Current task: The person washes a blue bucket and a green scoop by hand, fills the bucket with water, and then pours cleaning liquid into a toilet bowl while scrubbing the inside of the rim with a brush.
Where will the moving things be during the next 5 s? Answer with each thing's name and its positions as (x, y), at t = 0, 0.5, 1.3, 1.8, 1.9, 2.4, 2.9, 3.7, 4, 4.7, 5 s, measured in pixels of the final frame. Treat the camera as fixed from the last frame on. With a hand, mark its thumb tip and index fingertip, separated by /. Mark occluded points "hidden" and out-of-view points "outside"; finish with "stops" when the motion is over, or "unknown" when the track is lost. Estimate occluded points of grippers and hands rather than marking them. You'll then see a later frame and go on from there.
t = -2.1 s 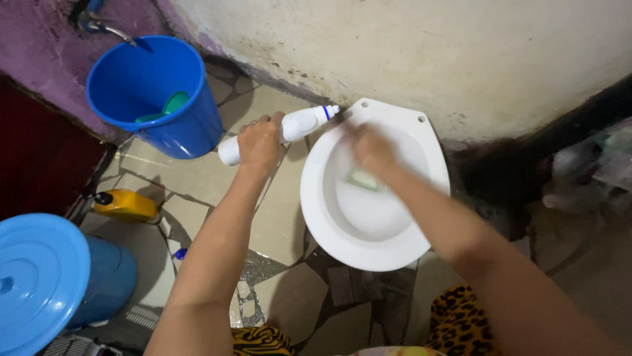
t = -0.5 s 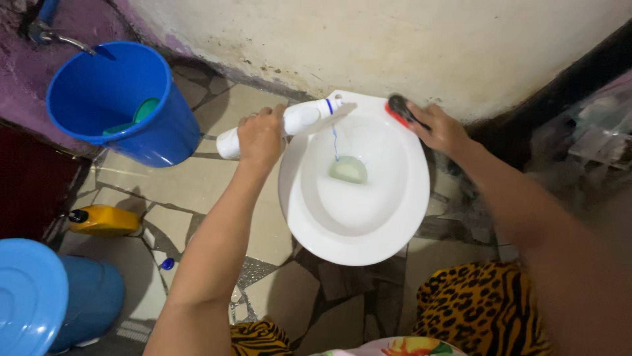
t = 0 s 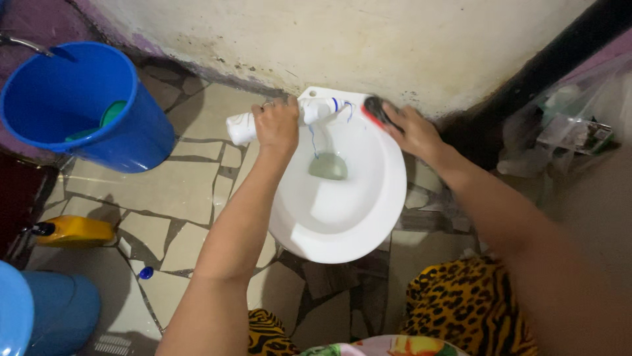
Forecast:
white cleaner bottle with blue neck ring: (286, 118) (253, 118) (225, 121) (230, 119) (229, 120) (247, 121) (243, 126) (196, 188) (197, 189) (208, 185) (217, 180)
black scrub brush with red bristles: (380, 115) (321, 106) (267, 174) (367, 96) (385, 120) (402, 155) (397, 193) (284, 160) (296, 184) (341, 93) (357, 124)
left hand: (285, 113)/(287, 107) (251, 118)/(253, 108) (226, 133)/(223, 107) (233, 133)/(229, 105) (235, 134)/(231, 105) (249, 133)/(248, 106) (249, 139)/(243, 110) (206, 198)/(189, 169) (209, 202)/(190, 173) (220, 196)/(203, 166) (226, 190)/(212, 161)
right hand: (386, 131)/(383, 106) (329, 119)/(326, 108) (288, 181)/(267, 167) (374, 111)/(370, 90) (395, 132)/(387, 111) (412, 169)/(405, 144) (413, 206)/(393, 193) (305, 180)/(288, 168) (309, 162)/(303, 152) (352, 109)/(343, 86) (378, 128)/(358, 128)

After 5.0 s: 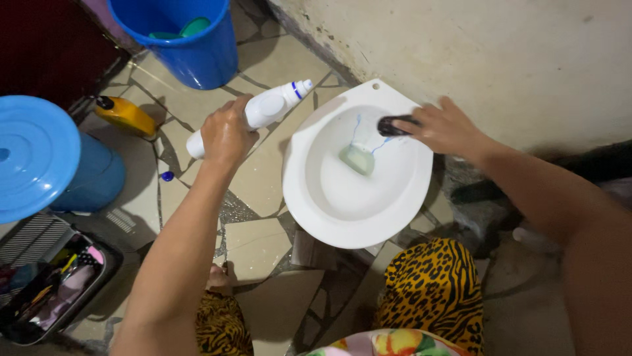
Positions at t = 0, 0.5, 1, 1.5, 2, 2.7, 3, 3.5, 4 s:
white cleaner bottle with blue neck ring: (249, 118) (267, 113) (264, 116) (261, 107) (258, 106) (259, 92) (223, 91) (238, 116) (242, 114)
black scrub brush with red bristles: (399, 127) (399, 152) (416, 140) (391, 102) (405, 82) (361, 89) (393, 90) (290, 157) (311, 142)
left hand: (253, 131)/(252, 98) (270, 123)/(270, 96) (270, 126)/(271, 98) (268, 119)/(267, 89) (261, 120)/(261, 88) (268, 120)/(255, 79) (245, 128)/(221, 86) (250, 142)/(229, 109) (255, 138)/(238, 104)
right hand: (416, 140)/(398, 131) (403, 154)/(405, 151) (414, 168)/(409, 156) (394, 118)/(396, 95) (389, 89)/(397, 75) (361, 110)/(360, 91) (396, 105)/(400, 83) (308, 159)/(300, 142) (315, 160)/(309, 143)

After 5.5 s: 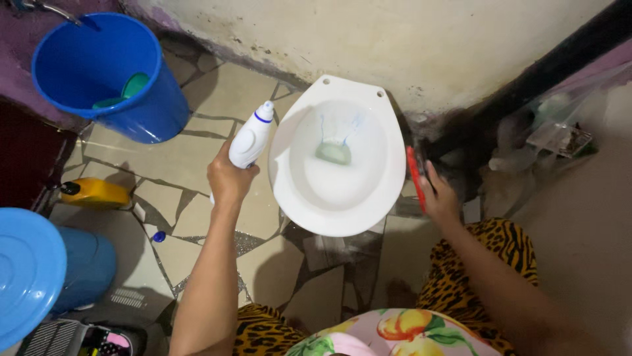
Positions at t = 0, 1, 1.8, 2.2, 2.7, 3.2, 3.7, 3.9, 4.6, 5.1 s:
white cleaner bottle with blue neck ring: (245, 148) (245, 152) (240, 149) (235, 149) (231, 148) (235, 150) (217, 152) (214, 152) (208, 155) (213, 157)
black scrub brush with red bristles: (417, 178) (407, 149) (403, 211) (388, 221) (340, 236) (318, 232) (306, 219) (273, 176) (281, 152) (281, 139)
left hand: (257, 166)/(238, 139) (255, 167)/(239, 140) (250, 166)/(233, 137) (245, 170)/(226, 141) (245, 170)/(222, 140) (247, 172)/(227, 143) (235, 168)/(205, 144) (234, 169)/(201, 144) (225, 170)/(196, 145) (229, 173)/(203, 144)
right hand: (418, 180)/(424, 161) (403, 130)/(405, 127) (409, 197)/(398, 209) (386, 208)/(380, 225) (334, 227)/(327, 241) (334, 235)/(322, 227) (311, 221)/(314, 209) (288, 186)/(286, 174) (282, 162)/(288, 140) (278, 139)/(286, 126)

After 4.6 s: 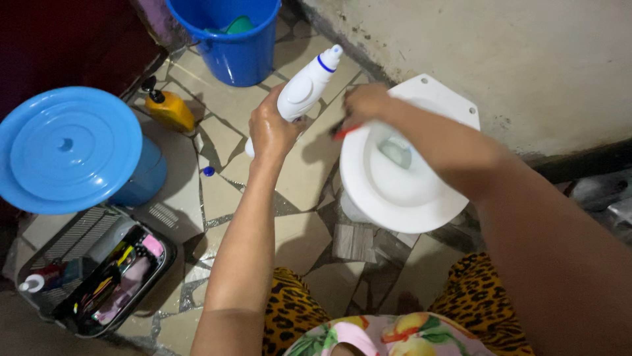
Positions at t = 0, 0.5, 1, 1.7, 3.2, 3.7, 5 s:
white cleaner bottle with blue neck ring: (295, 98) (300, 101) (305, 103) (319, 106) (323, 85) (278, 92) (301, 77)
black scrub brush with red bristles: (348, 128) (353, 115) (392, 81) (451, 100) (447, 142) (402, 120) (255, 159)
left hand: (304, 119)/(290, 83) (306, 123)/(297, 86) (309, 125)/(301, 88) (322, 126)/(318, 89) (325, 112)/(317, 83) (298, 106)/(276, 90) (321, 95)/(302, 70)
right hand: (345, 137)/(358, 119) (351, 114)/(361, 105) (399, 90)/(407, 83) (444, 114)/(458, 105) (447, 162)/(452, 140) (413, 120)/(408, 117) (335, 99)/(333, 87)

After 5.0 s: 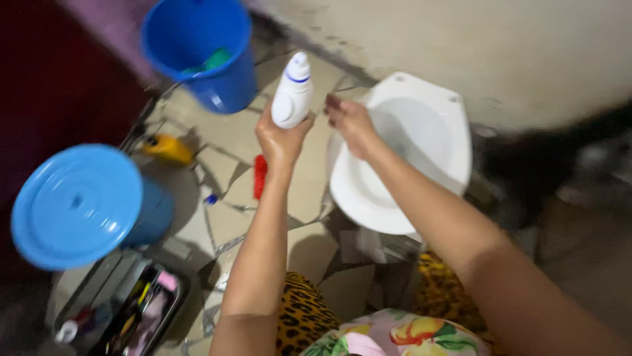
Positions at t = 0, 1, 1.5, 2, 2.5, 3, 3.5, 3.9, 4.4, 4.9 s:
white cleaner bottle with blue neck ring: (289, 103) (553, 188) (510, 115) (335, 126) (314, 156) (310, 158) (311, 156) (317, 158) (324, 153) (325, 155)
long-handled grey toilet brush: hidden (574, 230) (590, 198) (491, 150) (468, 163) (471, 171) (474, 174) (438, 180) (445, 195) (469, 183)
left hand: (311, 115)/(289, 96) (562, 207)/(553, 182) (520, 141)/(506, 114) (339, 137)/(339, 106) (318, 162)/(320, 138) (311, 158)/(320, 142) (317, 156)/(326, 144) (317, 160)/(328, 143) (325, 160)/(327, 139) (328, 163)/(330, 143)
right hand: (329, 112)/(326, 101) (536, 247)/(536, 245) (595, 194)/(592, 194) (489, 155)/(476, 144) (460, 171)/(447, 160) (463, 177)/(449, 166) (466, 179)/(452, 169) (430, 183)/(413, 171) (437, 194)/(432, 191) (470, 183)/(457, 179)

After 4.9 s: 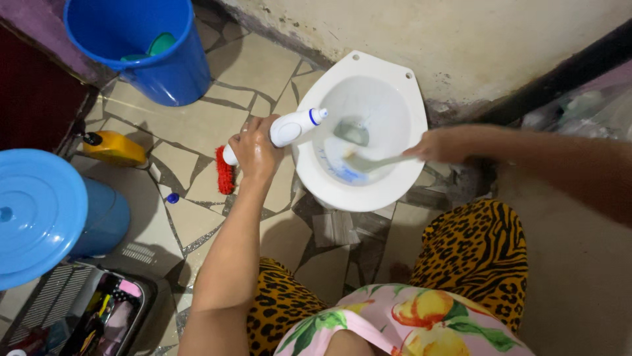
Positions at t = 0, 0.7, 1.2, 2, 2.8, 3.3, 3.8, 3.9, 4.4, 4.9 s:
white cleaner bottle with blue neck ring: (275, 134) (274, 134) (263, 128) (258, 126) (260, 126) (267, 122) stops
long-handled grey toilet brush: (420, 153) (401, 169) (405, 188) (399, 167) (442, 124) (450, 133) (426, 161) (423, 161) (406, 164) (415, 166)
left hand: (280, 143)/(279, 121) (279, 142)/(277, 121) (276, 144)/(259, 120) (271, 142)/(252, 121) (273, 143)/(256, 121) (279, 140)/(258, 117) stops
right hand: (420, 154)/(408, 151) (391, 169)/(386, 166) (396, 191)/(384, 179) (389, 168)/(384, 165) (432, 134)/(437, 136) (438, 156)/(438, 150) (409, 166)/(418, 170) (411, 171)/(415, 175) (388, 167)/(393, 171) (391, 171)/(394, 175)

